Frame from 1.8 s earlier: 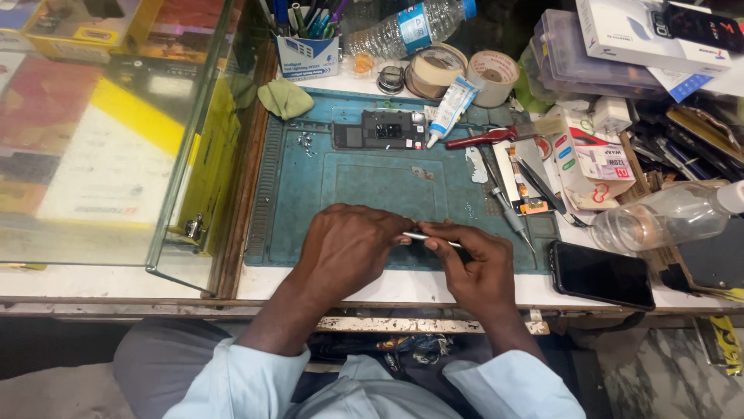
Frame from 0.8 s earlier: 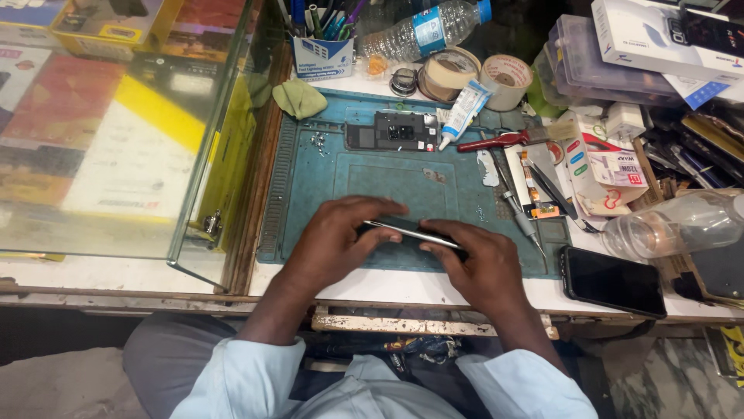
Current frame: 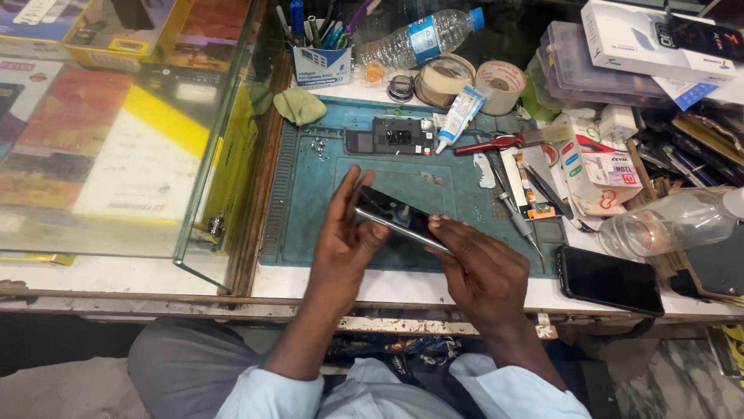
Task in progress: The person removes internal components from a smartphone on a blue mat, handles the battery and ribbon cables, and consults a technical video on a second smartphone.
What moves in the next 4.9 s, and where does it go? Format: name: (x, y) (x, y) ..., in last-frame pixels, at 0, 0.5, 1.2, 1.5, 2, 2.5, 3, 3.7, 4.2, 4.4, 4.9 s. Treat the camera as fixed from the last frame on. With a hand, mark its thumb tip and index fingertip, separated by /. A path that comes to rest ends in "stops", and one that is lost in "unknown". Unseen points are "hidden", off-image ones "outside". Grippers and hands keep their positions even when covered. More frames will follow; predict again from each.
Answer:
smartphone with open back: (406, 222) (405, 231) (398, 234) (403, 233) (408, 232) (400, 240) (395, 249) stops
left hand: (389, 227)/(353, 167) (396, 239)/(363, 157) (332, 186)/(379, 174) (344, 183)/(387, 173) (345, 182)/(400, 166) (322, 200)/(392, 182) (322, 211)/(385, 195) (306, 216)/(389, 196) (285, 223)/(399, 184) (285, 215)/(403, 183) (282, 217)/(401, 167)
right hand: (436, 245)/(433, 224) (413, 277)/(420, 215) (396, 274)/(437, 208) (400, 276)/(436, 209) (400, 278)/(446, 203) (394, 292)/(438, 208) (387, 299)/(428, 214) stops

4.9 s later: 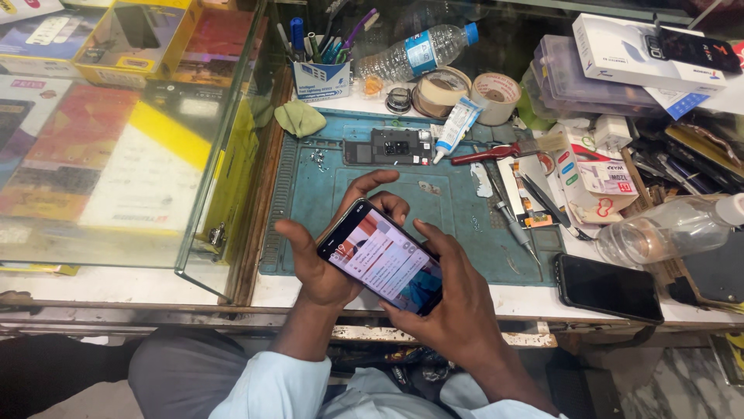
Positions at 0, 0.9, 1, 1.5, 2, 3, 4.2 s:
smartphone with open back: (382, 257) (422, 245) (434, 246) (442, 245) stops
left hand: (272, 230)/(390, 178) (351, 196)/(413, 192) (361, 206)/(422, 196) (368, 204)/(429, 197) (377, 199)/(430, 198) (383, 200)/(435, 200) (387, 201)/(432, 189)
right hand: (386, 308)/(423, 222) (427, 297)/(455, 192) (439, 299)/(466, 191) (443, 297)/(474, 186) (448, 297)/(476, 186) (453, 304)/(472, 190) (449, 305)/(458, 205)

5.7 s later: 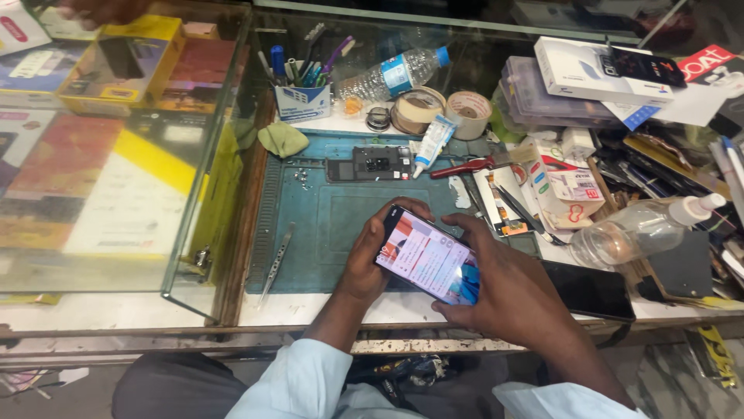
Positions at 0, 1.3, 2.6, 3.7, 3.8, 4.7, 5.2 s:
smartphone with open back: (428, 257) (440, 258) (429, 262) (427, 276) (428, 281) (422, 269) (433, 206)
left hand: (372, 221)/(423, 215) (363, 216)/(426, 193) (369, 204)/(400, 218) (382, 234)/(400, 231) (383, 238)/(400, 235) (366, 233)/(388, 233) (345, 215)/(351, 191)
right hand: (435, 309)/(450, 213) (439, 313)/(454, 235) (461, 276)/(427, 276) (454, 292)/(425, 289) (454, 295)/(424, 293) (431, 295)/(441, 254) (435, 260)/(451, 197)

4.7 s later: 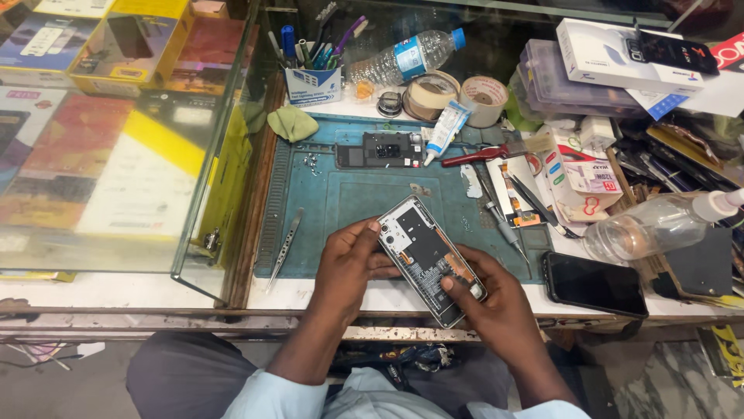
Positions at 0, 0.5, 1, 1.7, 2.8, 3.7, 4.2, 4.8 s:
smartphone with open back: (430, 261) (444, 198) (450, 206) (395, 235) (391, 240) (372, 235) (364, 239) (361, 238)
small black camera cover: (388, 150) (388, 150) (388, 150) (388, 150) (387, 151) (369, 239) (364, 246) (348, 246)
left hand: (376, 223)/(398, 223) (354, 205)/(361, 181) (436, 314)/(421, 248) (335, 263)/(336, 212) (334, 265)/(335, 218) (341, 264)/(332, 219) (339, 264)/(333, 223) (334, 256)/(337, 239)
right hand: (439, 287)/(450, 247) (444, 252)/(463, 189) (456, 252)/(464, 195) (414, 273)/(407, 210) (394, 160)/(386, 141) (367, 254)/(361, 234) (362, 260)/(355, 242) (364, 254)/(353, 243)

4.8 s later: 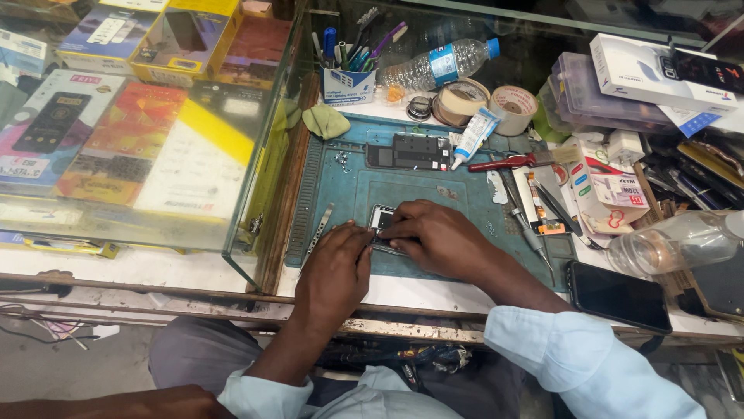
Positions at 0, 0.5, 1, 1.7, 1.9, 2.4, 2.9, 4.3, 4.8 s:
smartphone with open back: (393, 233) (390, 233) (401, 234) (402, 235) (399, 232) (402, 235) (406, 233) (416, 239) (416, 241)
small black camera cover: (382, 239) (382, 239) (387, 235) (390, 236) (386, 235) (391, 237) stops
left hand: (366, 249)/(369, 233) (369, 248)/(371, 235) (375, 244)/(369, 237) (376, 243)/(379, 228) (377, 242)/(378, 228) (376, 240)/(376, 231) (379, 238)/(386, 238) (391, 241)/(388, 234) (391, 245)/(388, 236)
right hand: (396, 249)/(385, 237) (398, 249)/(390, 241) (401, 242)/(392, 229) (401, 243)/(397, 235) (398, 243)/(395, 233) (405, 247)/(397, 234) (416, 245)/(407, 237) (405, 239)/(410, 236) (408, 234)/(408, 230)

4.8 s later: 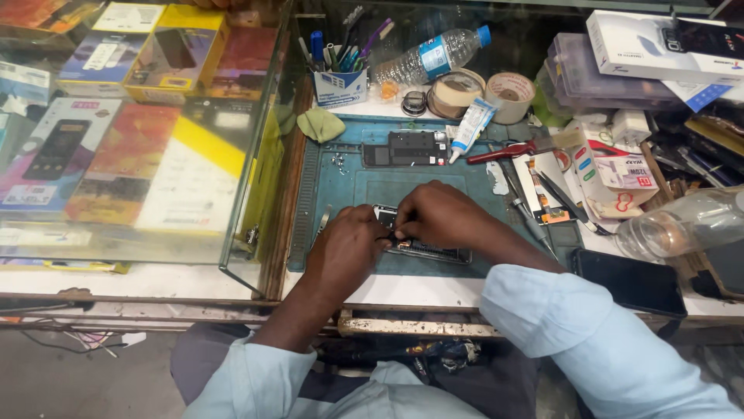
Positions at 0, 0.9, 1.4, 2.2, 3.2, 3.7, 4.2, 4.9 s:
left hand: (386, 246)/(384, 237) (384, 248)/(386, 232) (383, 256)/(384, 234) (388, 252)/(382, 233) (386, 255)/(380, 227) (386, 257)/(374, 225) (386, 257)/(370, 225) (384, 257)/(367, 224)
right hand: (403, 234)/(403, 230) (420, 264)/(411, 247) (476, 262)/(464, 240) (490, 275)/(483, 265) (483, 263)/(479, 254) (462, 222)/(459, 200) (459, 166)/(455, 159) (445, 164)/(440, 156)

